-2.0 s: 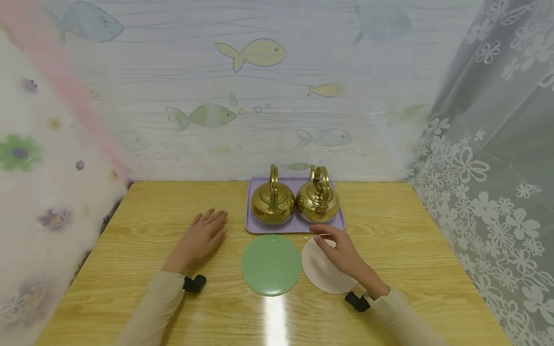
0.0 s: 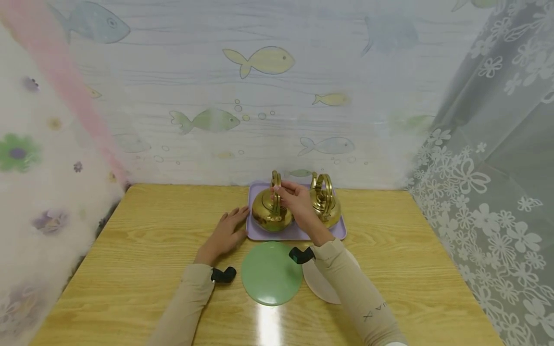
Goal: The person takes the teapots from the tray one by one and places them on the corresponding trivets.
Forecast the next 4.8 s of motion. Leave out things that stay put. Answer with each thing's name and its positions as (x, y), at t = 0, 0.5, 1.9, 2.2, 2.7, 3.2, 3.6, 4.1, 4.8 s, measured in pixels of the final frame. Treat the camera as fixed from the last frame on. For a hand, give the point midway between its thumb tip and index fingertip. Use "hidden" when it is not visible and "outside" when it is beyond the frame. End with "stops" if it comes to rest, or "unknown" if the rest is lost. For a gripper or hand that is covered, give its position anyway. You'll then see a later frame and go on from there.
golden teapot: (273, 209) (273, 209) (275, 212) (274, 213) (275, 218) (276, 225) (277, 229) (278, 238) (273, 251)
right hand: (274, 184) (273, 184) (275, 185) (274, 188) (277, 193) (278, 198) (281, 203) (282, 210) (276, 225)

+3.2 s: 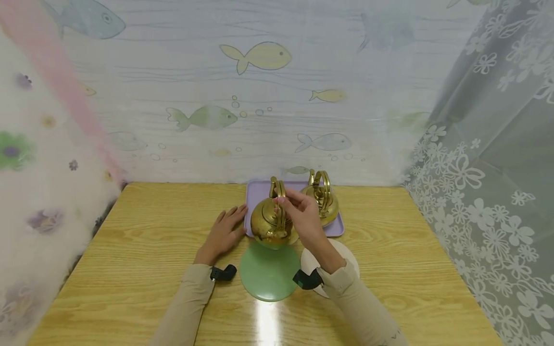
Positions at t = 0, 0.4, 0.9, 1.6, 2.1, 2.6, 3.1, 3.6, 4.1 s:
golden teapot: (274, 222) (275, 226) (276, 235) (271, 248) (268, 254) (268, 259) (268, 263) stops
right hand: (276, 195) (278, 200) (280, 207) (273, 222) (269, 229) (269, 234) (268, 238) stops

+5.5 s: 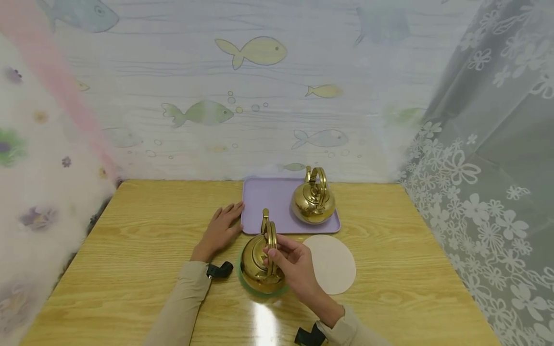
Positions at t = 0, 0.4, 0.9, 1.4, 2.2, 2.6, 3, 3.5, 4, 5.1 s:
right hand: (265, 243) (266, 243) (271, 254) (279, 262) (317, 247) (332, 231) (333, 211) (327, 190) (320, 182) (318, 179)

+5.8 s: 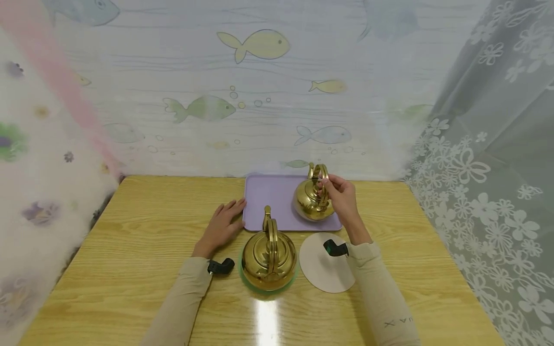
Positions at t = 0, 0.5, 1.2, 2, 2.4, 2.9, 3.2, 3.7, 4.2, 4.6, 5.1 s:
golden teapot: (315, 199) (316, 201) (315, 201) (315, 203) (315, 206) (320, 211) (322, 216) (325, 224) (331, 234) (336, 238) (337, 245)
right hand: (319, 177) (320, 179) (320, 179) (322, 180) (323, 185) (328, 192) (331, 196) (337, 206) (342, 216) (349, 222) (349, 230)

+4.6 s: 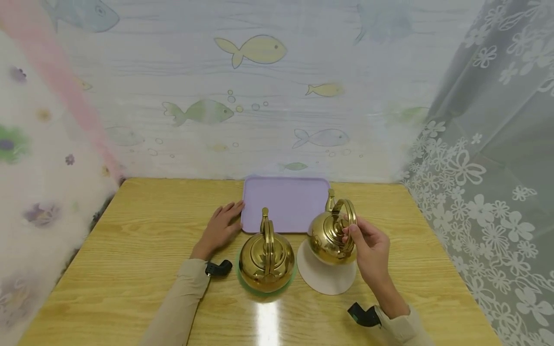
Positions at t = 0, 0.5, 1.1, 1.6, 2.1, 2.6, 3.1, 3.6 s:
golden teapot: (332, 237) (333, 244) (332, 254) stops
right hand: (346, 221) (346, 230) (344, 239) stops

